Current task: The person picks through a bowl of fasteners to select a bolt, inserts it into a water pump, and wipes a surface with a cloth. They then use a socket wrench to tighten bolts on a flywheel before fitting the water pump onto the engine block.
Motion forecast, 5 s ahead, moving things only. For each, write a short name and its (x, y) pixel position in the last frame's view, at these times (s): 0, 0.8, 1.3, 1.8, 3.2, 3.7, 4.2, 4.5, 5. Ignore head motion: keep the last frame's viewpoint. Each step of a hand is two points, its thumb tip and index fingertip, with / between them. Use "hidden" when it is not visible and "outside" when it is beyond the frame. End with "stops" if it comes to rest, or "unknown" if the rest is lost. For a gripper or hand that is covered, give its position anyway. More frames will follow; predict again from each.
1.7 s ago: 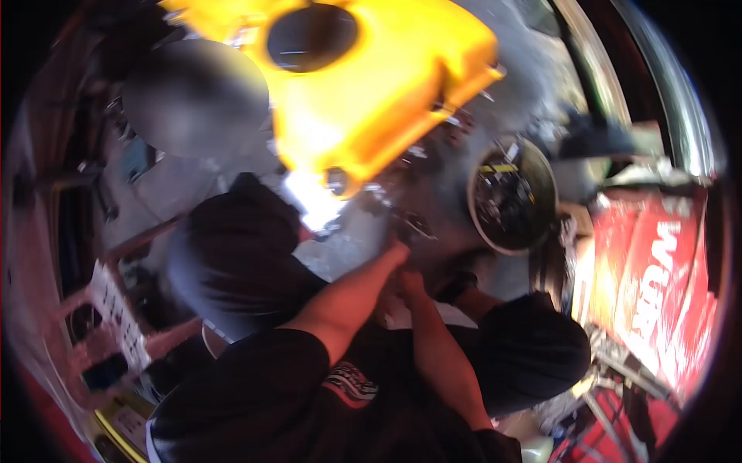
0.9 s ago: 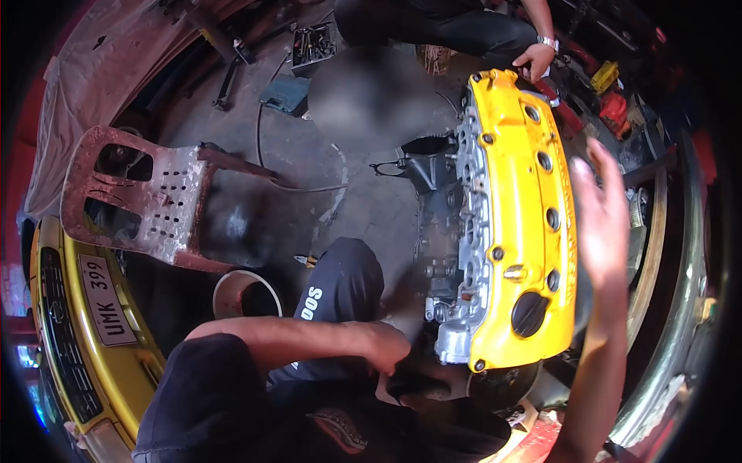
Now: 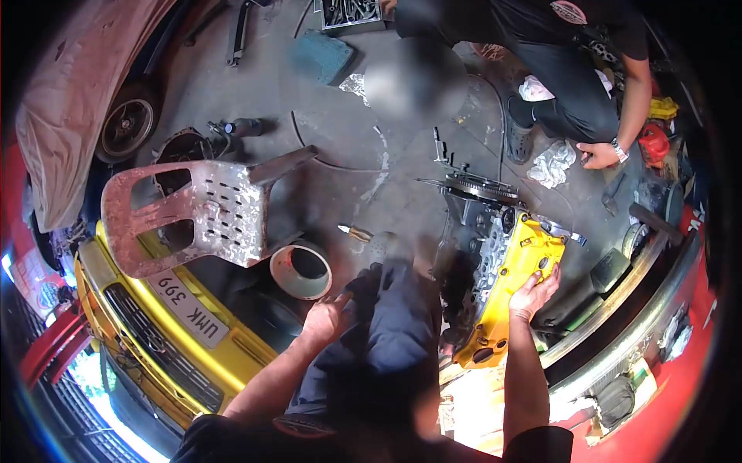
long steel socket wrench: hidden hidden (396, 83) (401, 98) (432, 151) (448, 149) (462, 165) (436, 152) (448, 147)
left hand: (348, 314)/(349, 296) (376, 157)/(390, 140) (382, 112)/(389, 103) (383, 136)/(384, 134) (386, 173)/(384, 171) (421, 146)/(421, 142) (446, 162)/(447, 158) (405, 145)/(407, 140) (415, 143)/(419, 138)
right hand: (538, 271)/(557, 263) (544, 270)/(558, 264) (533, 265)/(553, 265) (541, 272)/(556, 269) (468, 148)/(475, 134) (486, 145)/(482, 147) (482, 154)/(478, 157) (475, 153)/(474, 156) (485, 149)/(483, 156)

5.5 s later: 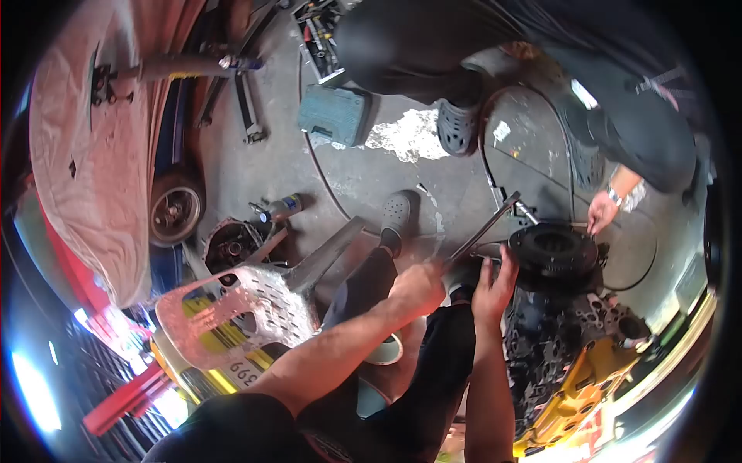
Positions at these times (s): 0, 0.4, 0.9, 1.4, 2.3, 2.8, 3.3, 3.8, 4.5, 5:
long steel socket wrench: (477, 236) (406, 223) (384, 171) (382, 149) (440, 225) (453, 228) stops
small metal pin tool: hidden hidden hidden hidden (637, 257) (602, 233) (594, 240) stops
left hand: (436, 284)/(437, 273) (401, 264)/(399, 264) (374, 211)/(371, 205) (363, 186)/(365, 182) (420, 256)/(419, 251) (435, 271)/(431, 263) (443, 268)/(440, 257) stops
right hand: (487, 262)/(503, 247) (422, 215)/(426, 209) (318, 37)/(320, 31) (334, 35)/(340, 29) (628, 260)/(635, 254) (600, 226)/(599, 226) (587, 232)/(587, 232) (589, 232)/(583, 232) stops

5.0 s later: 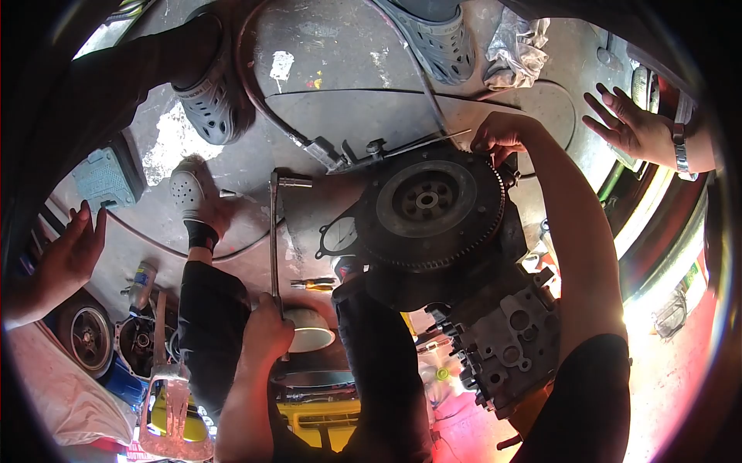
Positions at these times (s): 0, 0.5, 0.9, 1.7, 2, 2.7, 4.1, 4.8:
left hand: (281, 322)/(272, 307) (278, 320)/(269, 305) (277, 320)/(269, 306) (279, 321)/(270, 306) (279, 306)/(268, 288) (275, 307)/(267, 291) (273, 304)/(262, 292) (269, 304)/(260, 291)
right hand: (486, 155)/(476, 151) (483, 156)/(475, 152) (481, 150)/(475, 146) (479, 144)/(483, 143) (479, 144)/(481, 145) (477, 143)/(482, 145) (479, 126)/(483, 137) (477, 150)/(482, 145)

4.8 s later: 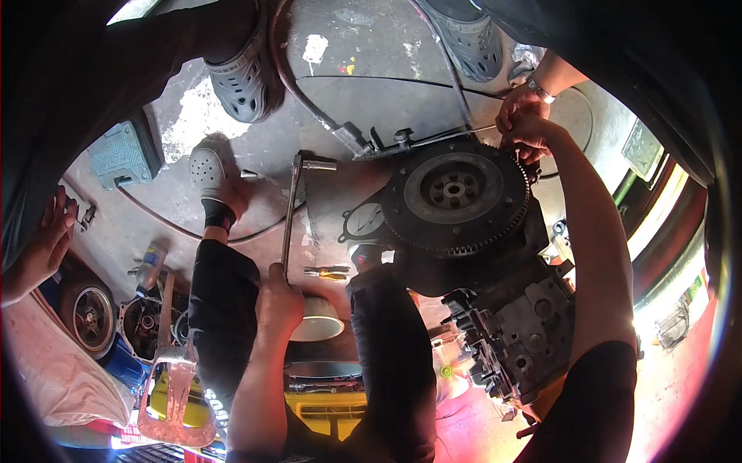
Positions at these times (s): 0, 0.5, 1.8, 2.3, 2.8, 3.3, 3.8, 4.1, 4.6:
long steel socket wrench: (289, 222) (288, 222) (347, 208) (337, 213) (340, 205) (322, 184) (346, 224) (373, 225) (335, 211)
left hand: (289, 286)/(280, 272) (287, 285)/(281, 273) (288, 269)/(293, 238) (279, 267)/(269, 262) (279, 259)/(271, 248) (264, 225)/(260, 218) (280, 273)/(276, 268) (303, 322)/(299, 310) (269, 273)/(267, 261)
right hand: (502, 145)/(507, 142) (506, 138)/(508, 136) (416, 133)/(421, 146) (413, 137)/(431, 136) (580, 417)/(612, 394) (591, 411)/(608, 377) (412, 109)/(427, 96) (402, 144)/(412, 136) (400, 137)/(414, 129)

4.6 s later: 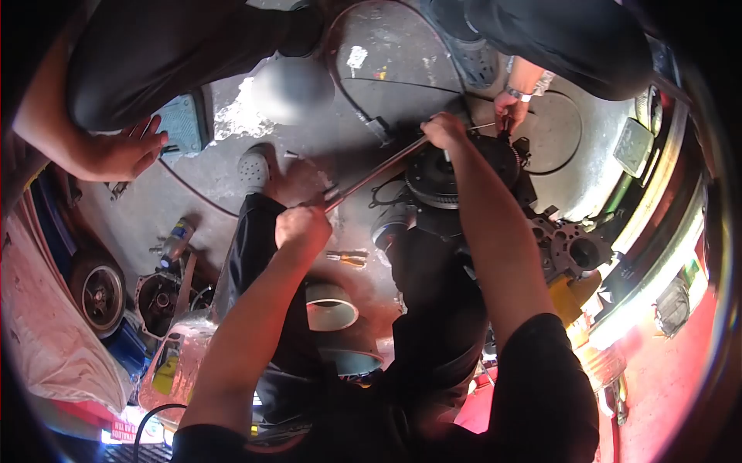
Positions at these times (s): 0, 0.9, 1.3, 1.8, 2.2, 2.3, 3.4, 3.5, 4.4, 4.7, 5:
left hand: (316, 218)/(315, 208) (316, 207)/(315, 198) (315, 204)/(314, 195) (315, 201)/(314, 191) (317, 200)/(314, 192) (317, 199)/(314, 192) (318, 197)/(314, 189) (318, 197)/(314, 189) (325, 191)/(314, 188) (324, 191)/(314, 189) (325, 193)/(316, 197)

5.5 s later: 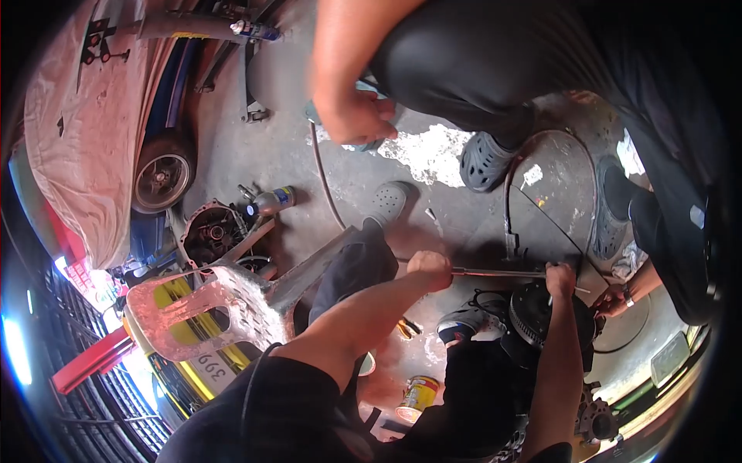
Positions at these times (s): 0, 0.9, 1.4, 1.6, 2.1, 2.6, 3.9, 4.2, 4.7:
long steel socket wrench: (493, 273) (493, 274) (499, 271) (498, 270) (498, 268) (497, 268) (505, 291) (505, 288) (504, 285)
left hand: (444, 273)/(440, 271) (443, 269)/(438, 270) (449, 269)/(444, 263) (448, 266)/(444, 259) (450, 266)/(446, 259) (449, 266)/(443, 261) (444, 292)/(447, 282) (444, 292)/(448, 281) (441, 285)/(447, 276)
right hand: (550, 261)/(556, 267) (550, 275)/(553, 278) (552, 264)/(554, 268) (551, 263)/(554, 266) (553, 262)/(554, 266) (553, 260)/(553, 265) (568, 279)/(566, 287) stops

